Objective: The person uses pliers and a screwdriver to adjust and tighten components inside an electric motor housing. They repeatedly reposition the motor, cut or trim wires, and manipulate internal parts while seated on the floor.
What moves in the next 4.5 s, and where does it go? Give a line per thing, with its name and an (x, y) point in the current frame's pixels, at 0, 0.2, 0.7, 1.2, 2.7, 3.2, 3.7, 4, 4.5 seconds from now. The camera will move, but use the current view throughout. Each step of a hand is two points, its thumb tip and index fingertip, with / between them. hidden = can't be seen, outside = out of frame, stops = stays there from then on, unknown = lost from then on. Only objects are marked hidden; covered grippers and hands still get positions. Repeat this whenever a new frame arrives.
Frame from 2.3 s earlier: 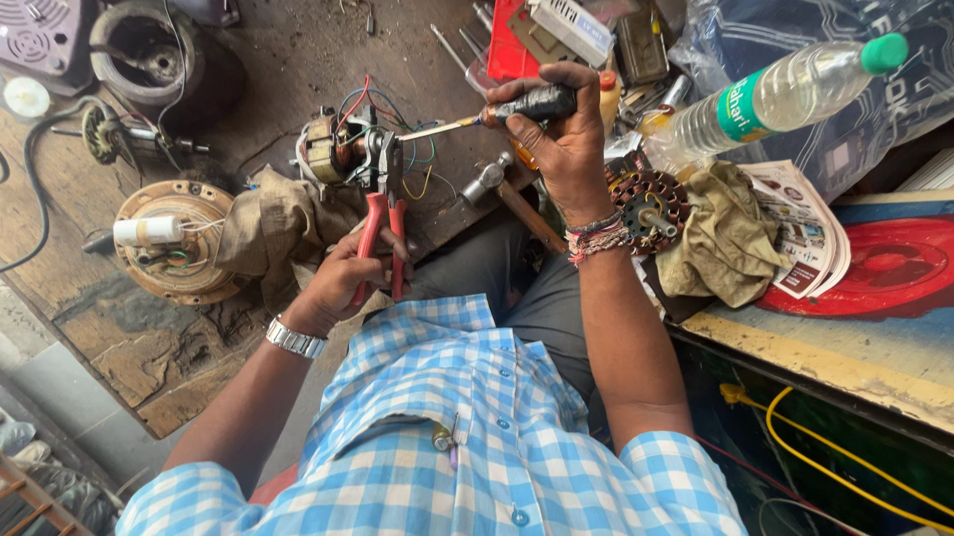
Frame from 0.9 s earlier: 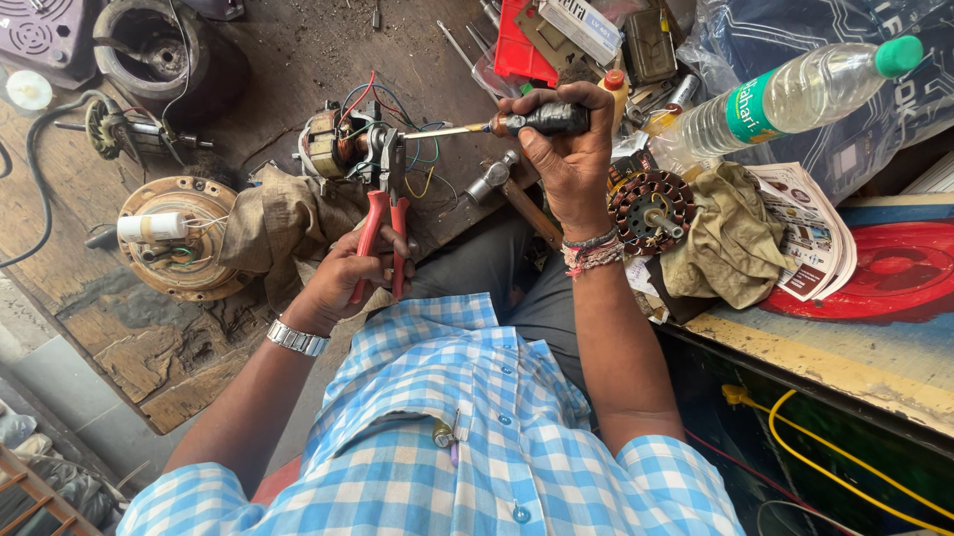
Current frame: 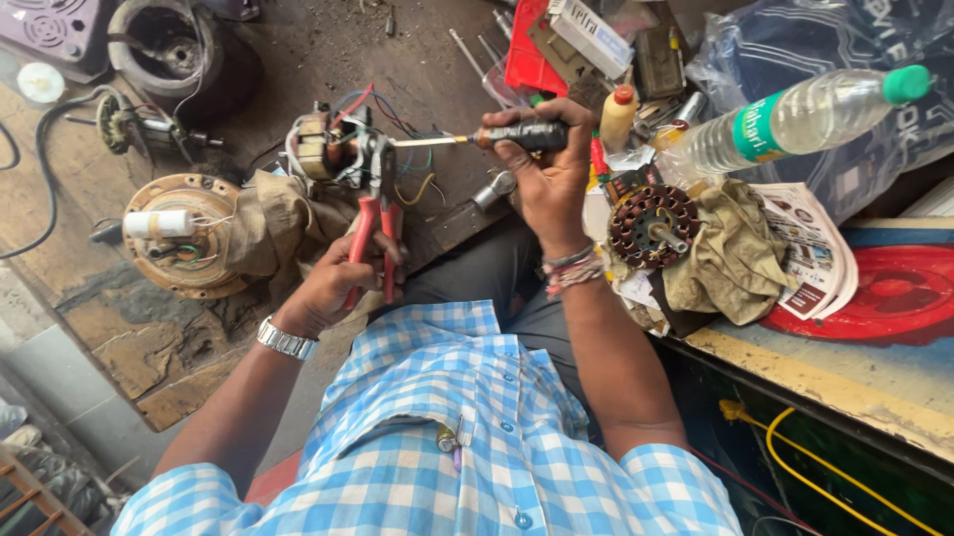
black-handled screwdriver: (489, 138) (478, 132) (567, 135) (514, 128) stops
red-handled pliers: (377, 217) (361, 217) (384, 217) (382, 234) (532, 267) (534, 268) (536, 273) (533, 274) (546, 268)
electric motor with coloured wires: (329, 149) (302, 147) (330, 150) (341, 164) stops
dark purple motor housing: (179, 52) (179, 52) (179, 52) (179, 52) (179, 52) (179, 52) (201, 78) (174, 67) (195, 52)
left hand: (373, 286)/(394, 259) (358, 284)/(383, 257) (384, 280)/(401, 255) (369, 283)/(369, 277) unknown
right hand: (500, 142)/(538, 107) (493, 145)/(522, 108) (574, 152)/(619, 141) (520, 176)/(523, 153) (533, 282)/(518, 258) (533, 283)/(518, 259) (533, 286)/(521, 262) (533, 286)/(520, 262) (542, 282)/(531, 258)

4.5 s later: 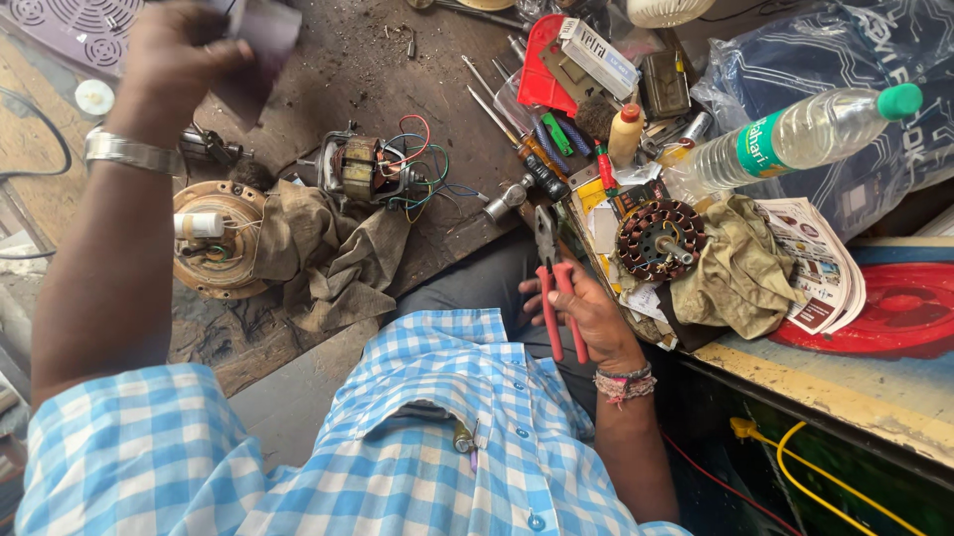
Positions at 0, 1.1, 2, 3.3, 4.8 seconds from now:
red-handled pliers: (555, 280) (606, 191) (592, 181) (592, 181) (568, 132)
dark purple motor housing: (246, 52) (419, 44) (489, 70) (488, 91) (477, 127)
left hand: (253, 45)/(247, 25) (383, 50)/(408, 36) (355, 14)/(345, 9) (464, 119)/(462, 102) (487, 189)/(476, 170)
right hand: (551, 295)/(541, 272) (537, 152)/(548, 120) (525, 139)/(557, 89) (494, 174)/(522, 134) (556, 178)/(564, 142)

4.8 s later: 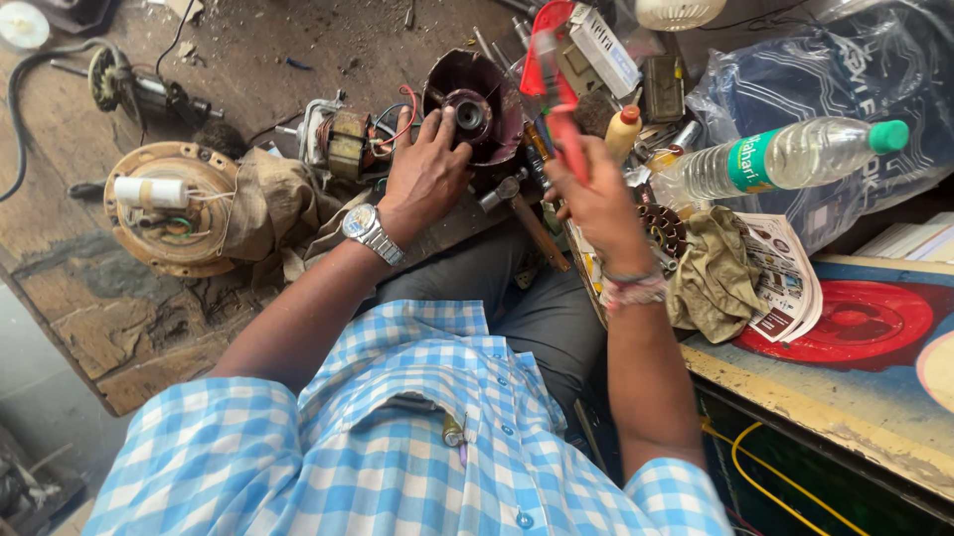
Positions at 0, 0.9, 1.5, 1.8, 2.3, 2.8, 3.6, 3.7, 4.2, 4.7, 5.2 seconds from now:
red-handled pliers: (563, 127) (515, 104) (514, 93) (512, 92) (500, 108) (498, 102) (606, 184) (601, 172) (587, 162) (610, 162) (610, 162)
dark purple motor housing: (471, 110) (469, 111) (467, 113) (469, 113) (467, 113) (469, 115) (465, 112) (464, 113) (464, 113) (464, 113) (467, 87)
left hand: (470, 175)/(460, 154) (461, 172)/(455, 152) (456, 167)/(450, 152) (457, 169)/(451, 150) (457, 164)/(453, 147) (453, 159)/(453, 147) (447, 174)/(441, 161) (433, 175)/(440, 160) (335, 181)/(343, 77) (409, 178)/(411, 77) (431, 61)/(430, 47)
right hand: (545, 171)/(555, 135) (524, 119)/(522, 88) (519, 102)/(515, 78) (517, 98)/(513, 73) (503, 110)/(496, 90) (502, 114)/(495, 88) (594, 201)/(606, 179) (583, 200)/(598, 172) (565, 206)/(571, 174) (494, 213)/(502, 190) (511, 145)/(512, 106)

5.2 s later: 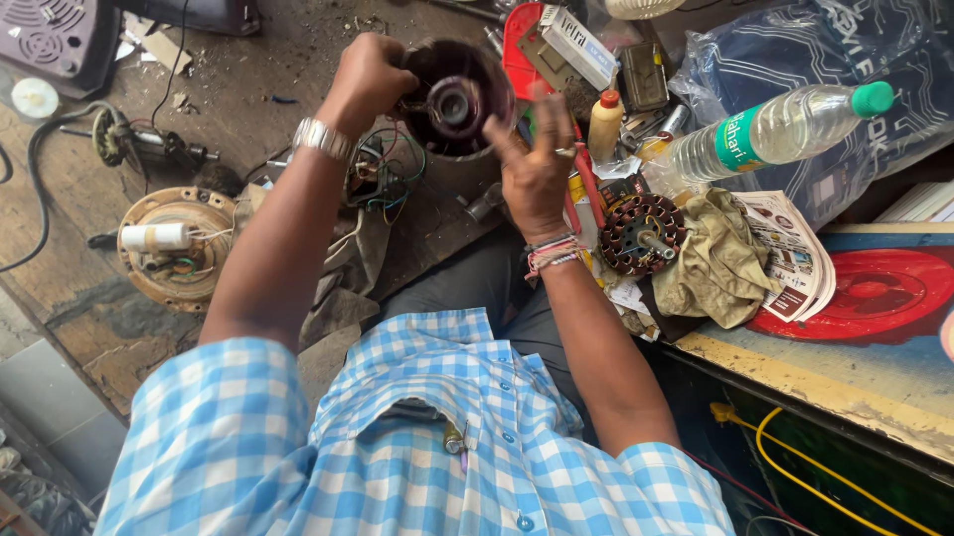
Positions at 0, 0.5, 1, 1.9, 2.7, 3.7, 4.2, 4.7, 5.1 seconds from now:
electric motor with coloured wires: (358, 170) (358, 170) (358, 170) (358, 170) (358, 170) (326, 144) (369, 53) (414, 79) (419, 112)
dark purple motor housing: (455, 100) (482, 88) (481, 97) (478, 104) (485, 96) (449, 128) (421, 133) stops
left hand: (416, 80)/(414, 66) (426, 101)/(433, 62) (436, 115)/(454, 85) (435, 98)/(453, 96) (415, 74)/(385, 37) (325, 192)/(301, 74) (417, 96)/outside (463, 121)/(347, 17) (454, 153)/(363, 55)
right hand: (503, 151)/(498, 114) (501, 141)/(528, 82) (510, 148)/(518, 83) (512, 140)/(510, 101) (509, 127)/(530, 87) (481, 153)/(509, 115) (483, 183)/(516, 135) (512, 218)/(535, 178) (516, 227)/(536, 189)

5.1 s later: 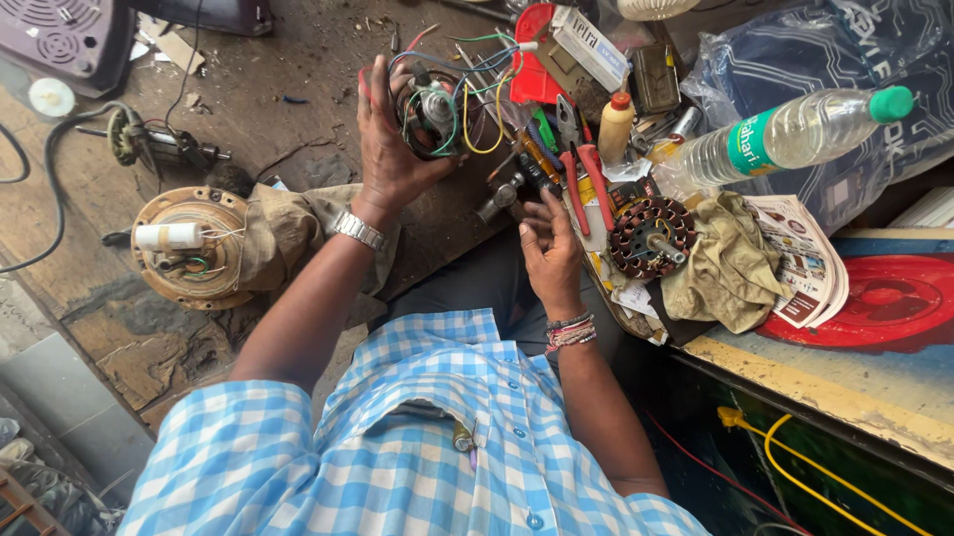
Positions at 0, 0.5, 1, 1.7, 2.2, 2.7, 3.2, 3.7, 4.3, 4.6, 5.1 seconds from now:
wooden-handled hammer: (514, 208) (514, 208) (514, 208) (514, 208) (514, 208) (514, 208) (514, 208) (514, 208) (493, 212) (491, 199) (541, 207)
left hand: (462, 153)/(374, 56) (469, 137)/(361, 53) (423, 195)/(354, 154) (190, 147)/(256, 124) (179, 97)/(233, 114) (291, 119)/(259, 105) (392, 170)/(351, 118) (392, 156)/(349, 104) (391, 150)/(352, 97) (391, 146)/(351, 97) (393, 161)/(360, 112)
right hand: (524, 228)/(544, 190) (509, 215)/(515, 186) (469, 198)/(450, 190) (342, 201)/(332, 146) (313, 241)/(302, 176) (431, 234)/(426, 202) (493, 195)/(493, 180) (467, 215)/(476, 181) (452, 192)/(469, 159) (474, 191)/(473, 159) (488, 125)/(496, 104)

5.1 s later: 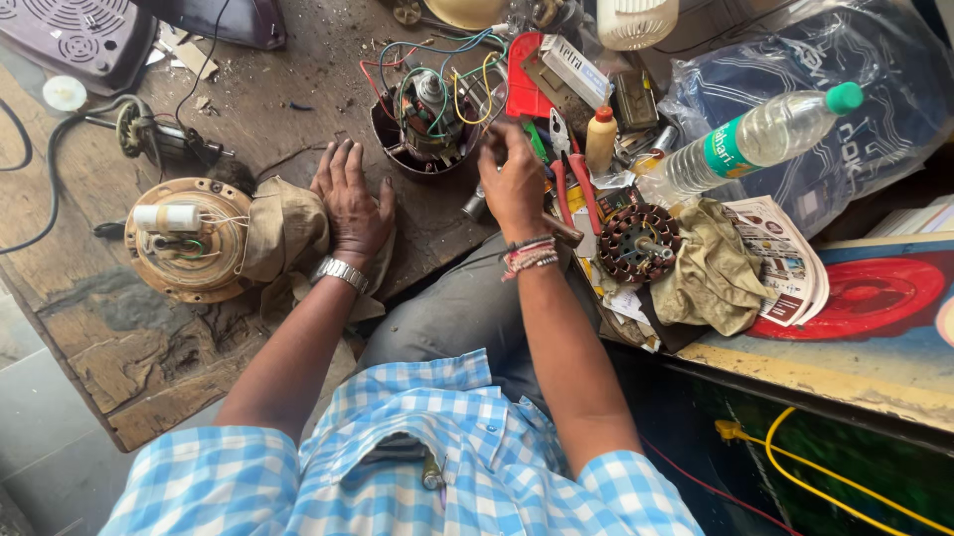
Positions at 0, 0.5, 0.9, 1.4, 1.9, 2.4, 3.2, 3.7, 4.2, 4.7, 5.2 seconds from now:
left hand: (389, 178)/(359, 128) (390, 184)/(360, 138) (390, 185)/(360, 141) (390, 185)/(362, 142) (389, 184)/(363, 141) (389, 184)/(368, 144) (387, 181)/(380, 176) (378, 184)/(379, 173) (407, 114)/(403, 105) (409, 84)/(403, 73) (376, 153)/(379, 148)
right hand: (482, 144)/(489, 124) (478, 142)/(482, 132) (476, 145)/(475, 134) (480, 144)/(477, 132) (482, 142)/(479, 131) (482, 140)/(479, 132) (482, 140)/(479, 134) (482, 141)/(479, 132) (470, 143)/(475, 135) (511, 146)/(516, 124) (440, 142)/(421, 109)

